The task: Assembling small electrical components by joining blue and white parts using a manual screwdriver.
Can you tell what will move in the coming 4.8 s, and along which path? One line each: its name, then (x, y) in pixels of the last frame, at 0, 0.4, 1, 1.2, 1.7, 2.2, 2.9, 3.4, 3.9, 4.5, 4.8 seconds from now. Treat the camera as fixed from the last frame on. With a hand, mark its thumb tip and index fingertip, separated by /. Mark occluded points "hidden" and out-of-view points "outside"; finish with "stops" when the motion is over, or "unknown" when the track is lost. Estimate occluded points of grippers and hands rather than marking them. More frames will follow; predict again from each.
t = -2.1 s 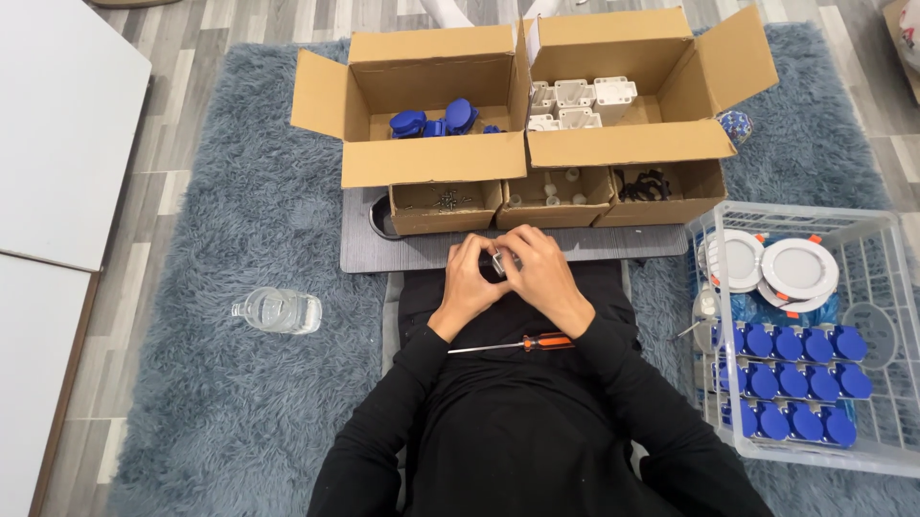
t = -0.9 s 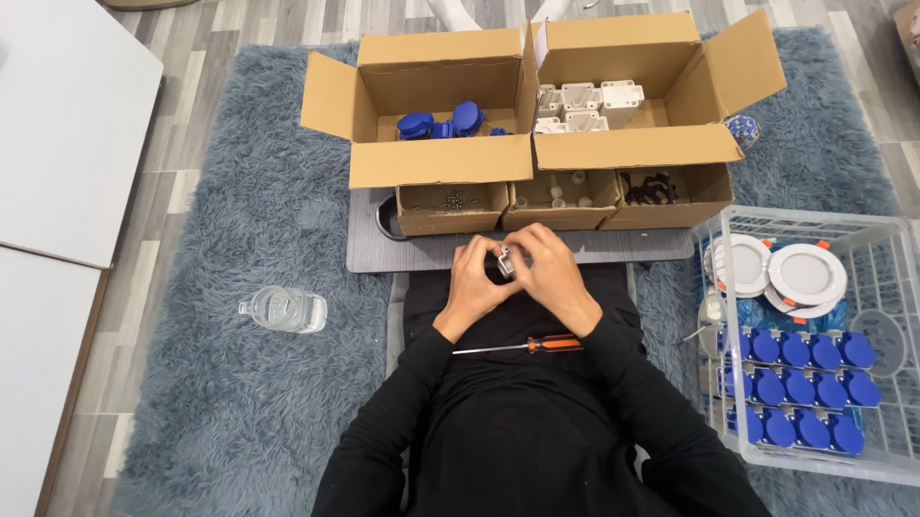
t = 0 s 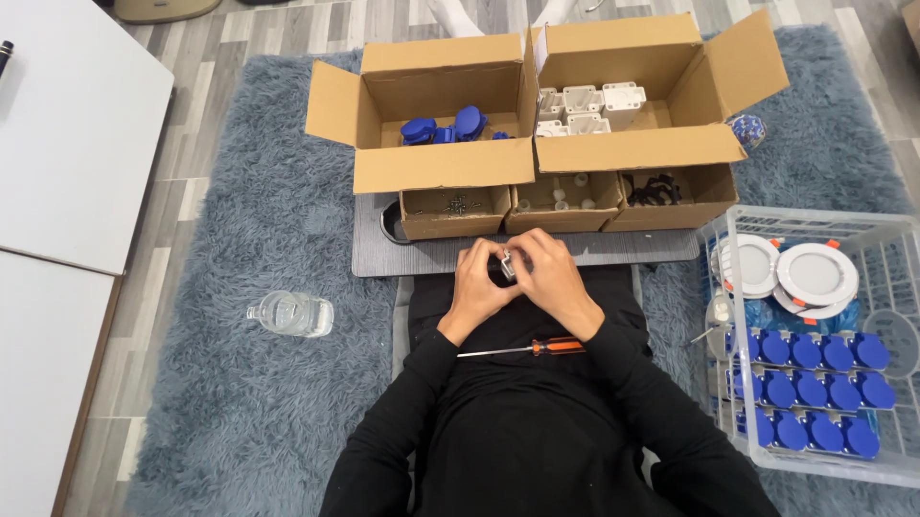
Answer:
left hand: (527, 281)/(502, 259) (527, 281)/(501, 256) (527, 284)/(515, 237) stops
right hand: (515, 251)/(508, 249) (515, 254)/(509, 251) (539, 253)/(533, 246) (539, 254)/(533, 247) (542, 252)/(536, 246) (541, 251)/(536, 245) (544, 258)/(541, 253) (519, 248)/(513, 244) stops

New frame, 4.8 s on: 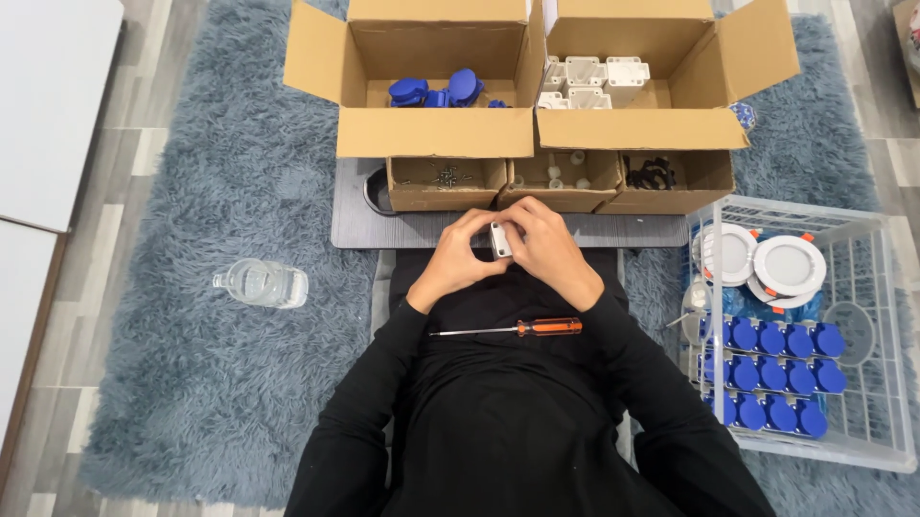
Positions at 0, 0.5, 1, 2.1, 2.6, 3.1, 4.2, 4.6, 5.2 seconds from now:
right hand: (508, 222)/(498, 221) (510, 221)/(501, 220) (508, 224)/(499, 223) (511, 223)/(502, 222) (510, 223)/(502, 223) (511, 222)/(502, 220) (535, 243)/(526, 241) stops

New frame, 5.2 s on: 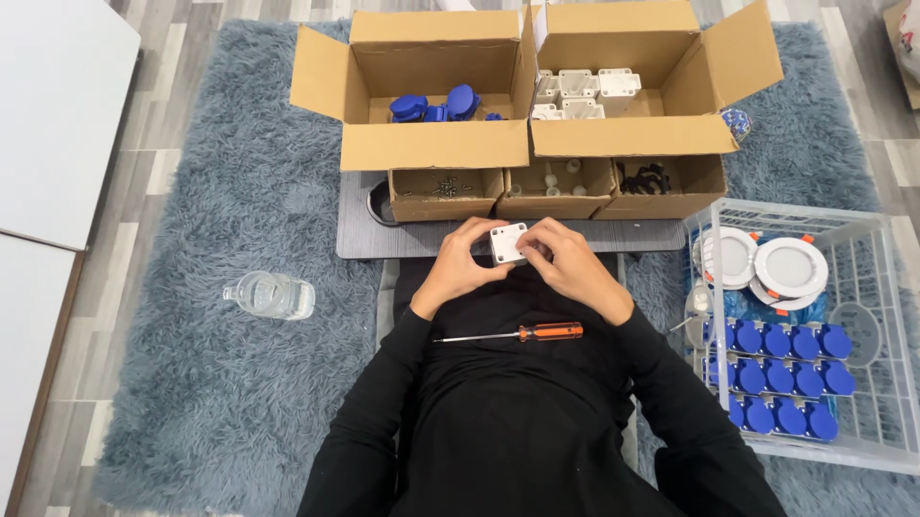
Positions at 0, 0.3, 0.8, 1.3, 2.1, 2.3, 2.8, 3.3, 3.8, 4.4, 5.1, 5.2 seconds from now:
white plastic socket housing: (507, 243) (509, 243) (509, 243) (510, 244) (487, 269) (490, 266) (515, 274) (517, 271) (515, 275) (514, 275) (515, 269) (521, 263)
left hand: (510, 270)/(507, 223) (511, 269)/(507, 223) (512, 271)/(507, 224) (512, 270)/(507, 225) (479, 251)/(497, 240) (484, 259)/(489, 234) (515, 303)/(513, 265) (510, 294)/(505, 243) (509, 292)/(508, 246) (504, 286)/(507, 247) (505, 279)/(507, 236) (512, 290)/(511, 244)
right hand: (527, 250)/(522, 250) (528, 250)/(521, 249) (527, 251)/(522, 250) (529, 254)/(525, 252) (543, 236)/(539, 235) (542, 239)/(538, 238) (531, 278)/(520, 249) (520, 310)/(528, 231) (523, 298)/(520, 248) (521, 297)/(518, 254) (526, 300)/(523, 252) (529, 295)/(527, 241)

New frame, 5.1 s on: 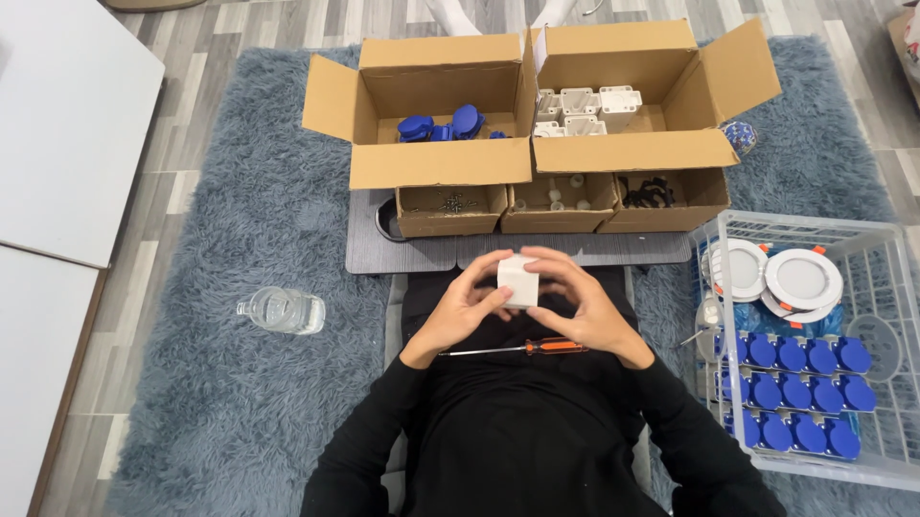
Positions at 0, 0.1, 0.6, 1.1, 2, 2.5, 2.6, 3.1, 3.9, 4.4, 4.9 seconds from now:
white plastic socket housing: (517, 281) (523, 276) (591, 192) (648, 105) (615, 121) stops
blue and white assembled socket: (841, 437) (841, 437) (841, 437) (841, 437) (841, 437) (826, 431) (826, 429) (833, 425) (555, 291) (488, 265) (486, 255)
left hand: (508, 291)/(510, 250) (514, 302)/(513, 257) (513, 291)/(511, 252) (499, 293)/(499, 259) (498, 292)/(498, 264) (500, 295)/(502, 266) (500, 295)/(502, 266) (502, 292)/(503, 262) (533, 318)/(528, 265) (497, 284)/(485, 245) (495, 273)/(485, 238)
right hand: (529, 312)/(525, 265) (531, 307)/(529, 254) (590, 209)/(602, 170) (645, 105)/(668, 81) (807, 224)/(824, 205) (799, 424)/(849, 437) (799, 420)/(848, 430) (814, 411)/(836, 418) (581, 298)/(580, 271) (522, 279)/(521, 248) (540, 274)/(538, 253)

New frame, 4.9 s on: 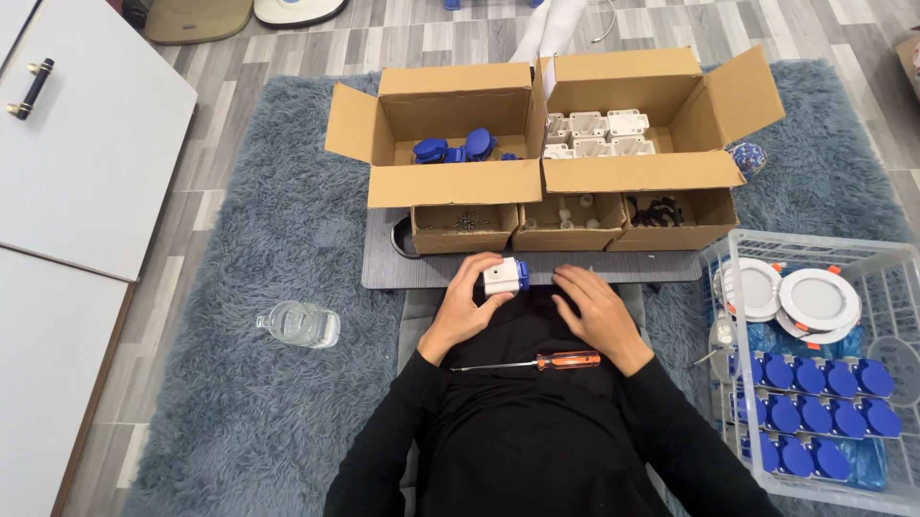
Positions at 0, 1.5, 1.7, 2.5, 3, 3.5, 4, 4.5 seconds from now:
left hand: (512, 294)/(502, 260) (516, 274)/(496, 263) (499, 275)/(508, 260) (497, 277)/(498, 262) (508, 275)/(509, 257) (506, 270)/(507, 261) (546, 243)/(536, 239) (526, 274)/(521, 261)
right hand: (556, 296)/(554, 276) (504, 292)/(512, 255) stops

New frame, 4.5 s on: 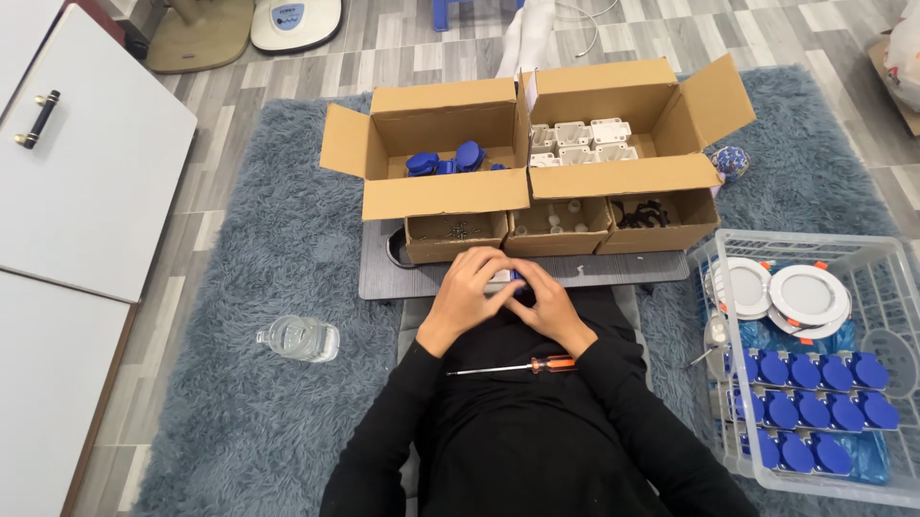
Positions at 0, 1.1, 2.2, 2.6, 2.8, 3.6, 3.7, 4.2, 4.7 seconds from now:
orange-handled screwdriver: (535, 365) (537, 371) (604, 309) (602, 310) (604, 309) (601, 305) stops
left hand: (518, 281)/(512, 268) (514, 295)/(505, 275) (515, 298)/(507, 280) (514, 299)/(505, 282) (514, 298)/(505, 282) (510, 300)/(505, 281) stops
right hand: (500, 299)/(507, 265) (562, 377)/(554, 362) (637, 315)/(635, 304) (634, 312)/(632, 302) (636, 310)/(633, 301) (623, 314)/(628, 298) (633, 302)/(622, 296) (626, 296)/(616, 293) (624, 297)/(616, 294)

